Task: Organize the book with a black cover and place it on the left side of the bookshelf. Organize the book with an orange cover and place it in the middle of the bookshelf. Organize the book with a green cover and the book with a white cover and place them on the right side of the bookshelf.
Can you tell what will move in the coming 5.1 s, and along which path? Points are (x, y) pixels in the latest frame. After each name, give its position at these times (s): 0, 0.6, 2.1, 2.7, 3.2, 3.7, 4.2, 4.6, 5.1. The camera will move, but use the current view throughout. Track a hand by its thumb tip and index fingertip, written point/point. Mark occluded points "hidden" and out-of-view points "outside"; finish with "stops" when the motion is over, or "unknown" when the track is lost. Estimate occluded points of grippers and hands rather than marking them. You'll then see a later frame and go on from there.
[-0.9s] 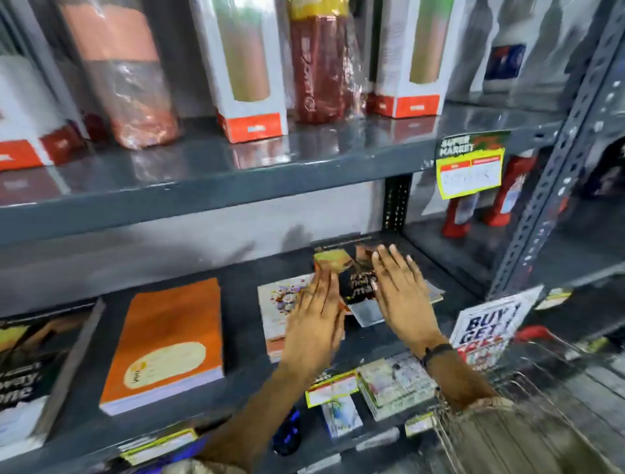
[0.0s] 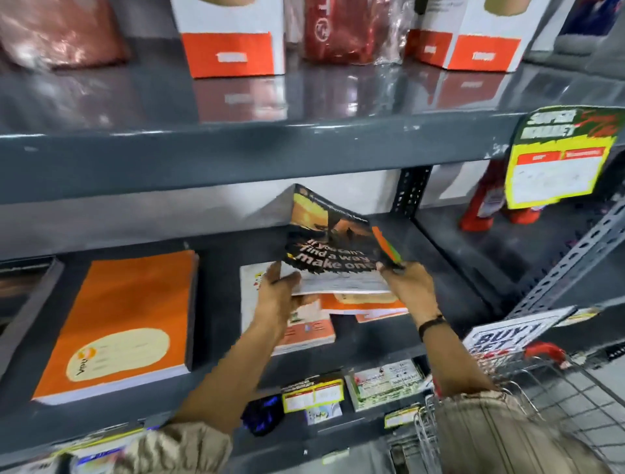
black notebook with quote on cover: (334, 246) outside outside stops
orange notebook: (363, 301) (363, 301) (349, 253) (119, 303) (127, 310) stops
green Coffee notebook: hidden hidden (399, 271) (399, 271) (399, 271) (374, 272) (345, 269) (299, 289) (300, 289)
white notebook with flower bouquet: hidden hidden hidden hidden hidden hidden (392, 260) (392, 260) (382, 272)
left hand: (300, 276)/(295, 261) outside (325, 275)/(326, 264) (65, 344)/(66, 328) (167, 310)/(169, 295) (383, 281)/(369, 279) (328, 276)/(324, 267) (300, 290)/(294, 283) (383, 272)/(361, 274)
right hand: (380, 263)/(381, 277) outside/(19, 344) (372, 276)/(380, 280) (150, 313)/(178, 317) (272, 281)/(282, 278) (383, 282)/(401, 278) (354, 275)/(377, 258) (333, 288)/(355, 272) (396, 294)/(411, 279)

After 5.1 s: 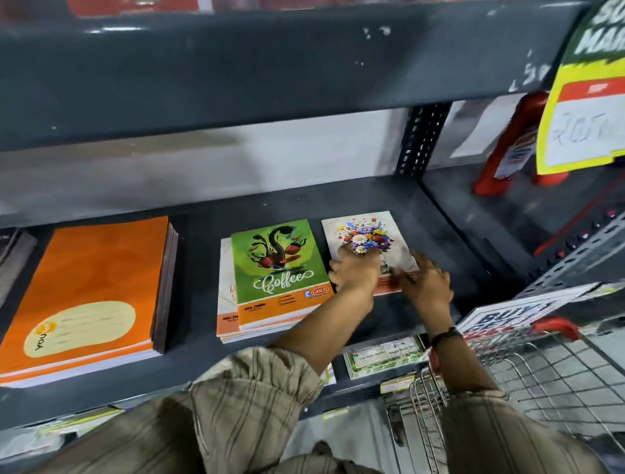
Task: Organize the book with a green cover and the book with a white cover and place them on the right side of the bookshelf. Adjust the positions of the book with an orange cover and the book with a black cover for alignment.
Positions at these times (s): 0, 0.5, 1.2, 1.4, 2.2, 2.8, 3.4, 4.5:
orange notebook: (88, 293) (88, 293) (88, 293) (88, 293) (88, 293) (88, 293) (82, 294) (49, 304)
white notebook with flower bouquet: (369, 249) (360, 230) (268, 268) (258, 271) (267, 274) (275, 269) stops
left hand: (375, 245)/(353, 248) (337, 222)/(332, 215) (212, 242)/(243, 248) (200, 260)/(233, 256) (252, 330)/(221, 295) (132, 327)/(129, 311) (27, 380)/(9, 330) outside
right hand: (391, 269)/(410, 251) (388, 265)/(407, 242) (305, 228)/(301, 232) (296, 248)/(301, 237) (296, 322)/(307, 279) (210, 319)/(227, 279) (114, 361)/(132, 316) outside

